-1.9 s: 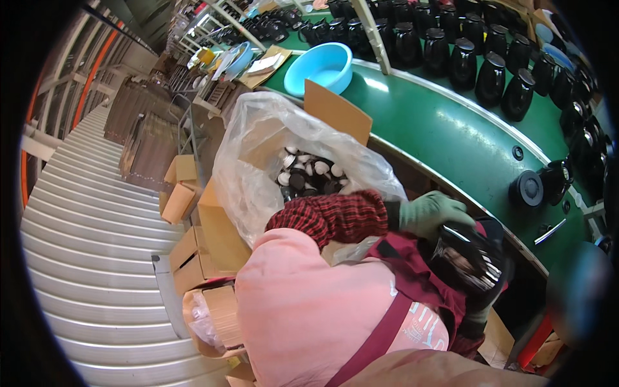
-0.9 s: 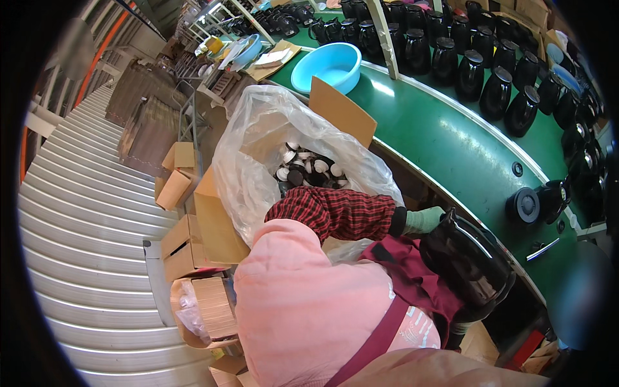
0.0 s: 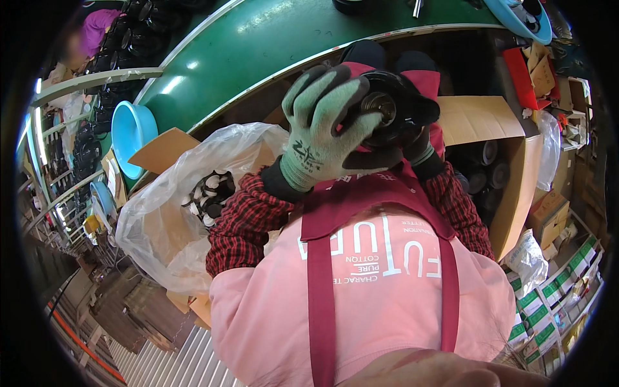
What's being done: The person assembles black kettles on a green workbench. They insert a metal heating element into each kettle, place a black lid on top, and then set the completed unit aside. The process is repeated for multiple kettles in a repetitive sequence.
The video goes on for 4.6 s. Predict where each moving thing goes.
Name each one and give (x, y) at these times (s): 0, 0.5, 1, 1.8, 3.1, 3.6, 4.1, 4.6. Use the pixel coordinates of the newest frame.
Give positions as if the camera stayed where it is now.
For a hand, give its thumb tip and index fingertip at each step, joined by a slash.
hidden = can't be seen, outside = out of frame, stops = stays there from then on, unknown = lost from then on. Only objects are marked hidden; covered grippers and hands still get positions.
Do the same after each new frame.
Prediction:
glossy black kettle: (392, 111) (376, 118) (383, 106) (389, 112) (388, 87) (379, 105) stops
metal T-handle wrench: (418, 6) hidden hidden hidden hidden (402, 60) (394, 71) (388, 80)
left hand: (387, 154)/(377, 118) (397, 149)/(365, 92) (375, 123)/(353, 67) (338, 91)/(340, 81) (381, 106)/(374, 59) (394, 50)/(391, 45) (400, 70)/(408, 62) (387, 58)/(373, 51)
right hand: (418, 95)/(375, 89) (378, 139)/(371, 118) (398, 123)/(373, 106) (408, 129)/(421, 95) (413, 7)/(422, 2) (410, 78)/(415, 60) (352, 118)/(334, 60) (384, 55)/(379, 47)

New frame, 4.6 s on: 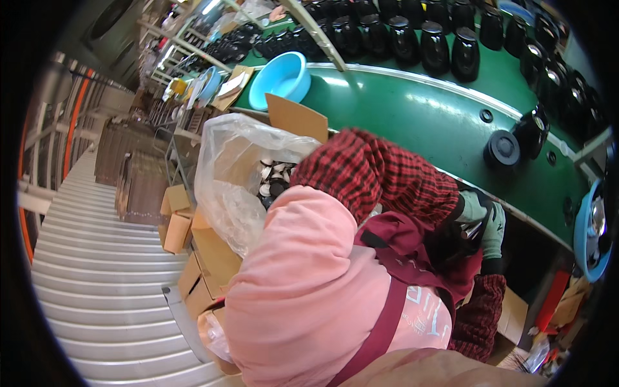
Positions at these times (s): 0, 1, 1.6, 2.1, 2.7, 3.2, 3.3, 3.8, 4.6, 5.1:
glossy black kettle: (453, 244) (453, 244) (453, 244) (466, 182) (444, 182) (465, 138) (481, 90) (490, 56) stops
glossy black kettle: hidden hidden hidden hidden hidden hidden hidden (549, 78) (540, 56) (440, 196)
metal T-handle wrench: (473, 228) (470, 220) (496, 221) (541, 175) stops
left hand: (485, 214)/(482, 202) (456, 214)/(470, 221) (484, 215)/(506, 206) (441, 194)/(448, 162) (428, 188)/(437, 184) (427, 134)/(430, 138) (428, 123)/(426, 116) (438, 145)/(434, 122) (435, 138)/(431, 119) (405, 200)/(423, 187)
right hand: (485, 210)/(488, 201) (463, 235)/(471, 246) (483, 227)/(480, 239) (534, 177)/(522, 183) (451, 213)/(471, 190) (474, 164)/(478, 160) (490, 118)/(490, 118) (494, 57)/(507, 68) (554, 69)/(556, 55) (476, 234)/(482, 213)

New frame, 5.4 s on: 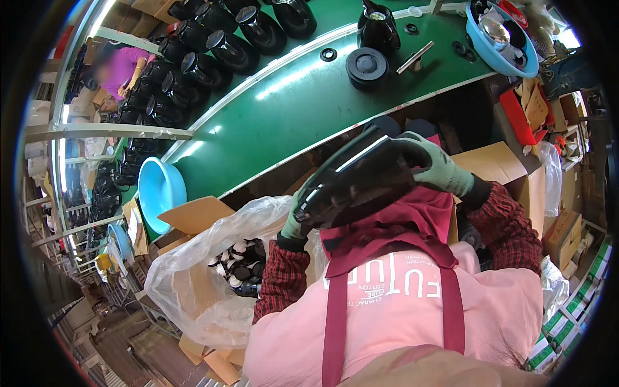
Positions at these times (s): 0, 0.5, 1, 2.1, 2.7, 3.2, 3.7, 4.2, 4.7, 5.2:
glossy black kettle: (356, 181) (319, 182) (319, 174) (355, 175) (368, 183) (367, 177) (375, 181) (371, 185) (379, 169) (435, 159)
round black base lid: (367, 65) (359, 66) (382, 118) (410, 154) (430, 164) (419, 156) (427, 168) (420, 175) (432, 166) hidden
left hand: (321, 202)/(321, 183) (321, 206)/(304, 189) (334, 198)/(320, 170) (332, 209)/(331, 185) (330, 189)/(328, 159) (339, 181)/(329, 157) (343, 187)/(345, 161) (344, 184)/(348, 155) (339, 173)/(343, 157) (411, 199)/(404, 135)
right hand: (402, 173)/(383, 139) (346, 78)/(353, 46) (386, 134)/(376, 78) (415, 174)/(409, 125) (424, 165)/(403, 133) (421, 142)/(406, 120) (423, 154)/(396, 154) (414, 146)/(391, 145) (428, 147)/(417, 129) (449, 164)/(433, 142)

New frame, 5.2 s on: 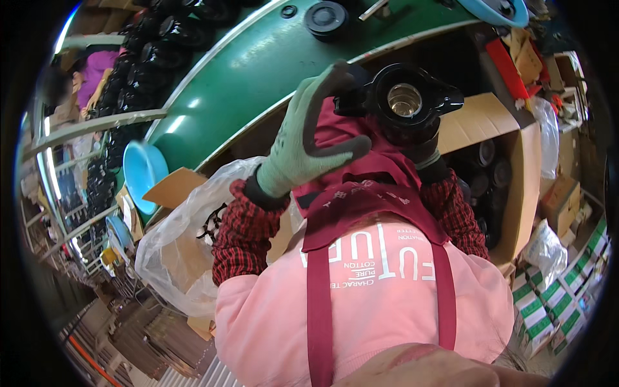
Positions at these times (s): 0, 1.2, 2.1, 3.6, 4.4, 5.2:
glossy black kettle: (404, 104) (396, 127) (393, 142) (380, 135) (398, 150) (384, 141)
left hand: (363, 145)/(346, 71) (356, 146)/(370, 126) (358, 164)/(367, 153) (365, 180)/(355, 136) (385, 192)/(379, 153) (376, 174)/(358, 148)
right hand: (421, 109)/(401, 86) (400, 134)/(411, 109) (405, 136)/(404, 113) (396, 138)/(410, 119) (392, 149)/(405, 124) (384, 151)/(396, 122)

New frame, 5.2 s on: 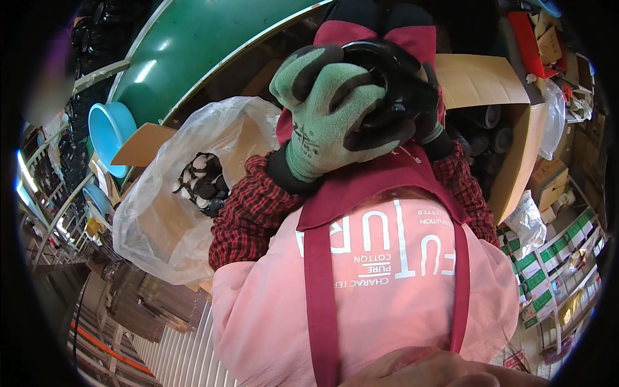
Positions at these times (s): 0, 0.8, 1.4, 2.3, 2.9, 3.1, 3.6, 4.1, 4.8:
glossy black kettle: (397, 89) (404, 99) (408, 107) (398, 67) (377, 68) stops
metal T-handle wrench: hidden hidden hidden hidden outside (399, 14) (382, 22) (382, 19) (388, 35)
round black base lid: hidden hidden hidden (405, 45) (381, 42) (381, 42) (381, 42) (381, 42) (384, 47)
left hand: (395, 134)/(379, 99) (406, 149)/(395, 104) (406, 160)/(405, 123) (377, 102)/(366, 39) (330, 17)/outside outside (375, 12)/(371, 9) (374, 18)/(370, 14) outside
right hand: (387, 97)/(406, 67) (400, 96)/(410, 70) (405, 94)/(408, 72) (403, 59)/(400, 23) outside (426, 29)/(410, 8) (406, 31)/(396, 13) (409, 7)/outside (408, 9)/outside

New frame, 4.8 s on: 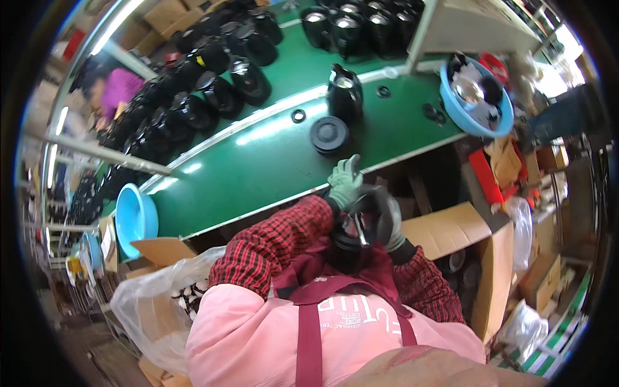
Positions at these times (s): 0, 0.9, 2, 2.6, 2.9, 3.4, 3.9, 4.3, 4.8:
glossy black kettle: (350, 244) (350, 244) (344, 233) (289, 207) (282, 187) (263, 177) stops
metal T-handle wrench: (356, 223) (345, 227) (403, 126) (385, 129) stops
left hand: (366, 175)/(363, 157) (339, 220)/(336, 210) (334, 257)/(326, 227) (267, 204)/(289, 198) (274, 212)/(252, 193) (286, 187)/(280, 171) (295, 195)/(294, 184) (286, 195)/(262, 172) (288, 198)/(280, 179)
right hand: (365, 208)/(362, 195) (344, 200)/(345, 194) (392, 140)/(409, 138) (316, 224)/(314, 209) (309, 199)/(307, 185) (263, 188)/(267, 165) (274, 188)/(273, 171) (296, 169)/(297, 151) (285, 197)/(278, 170)

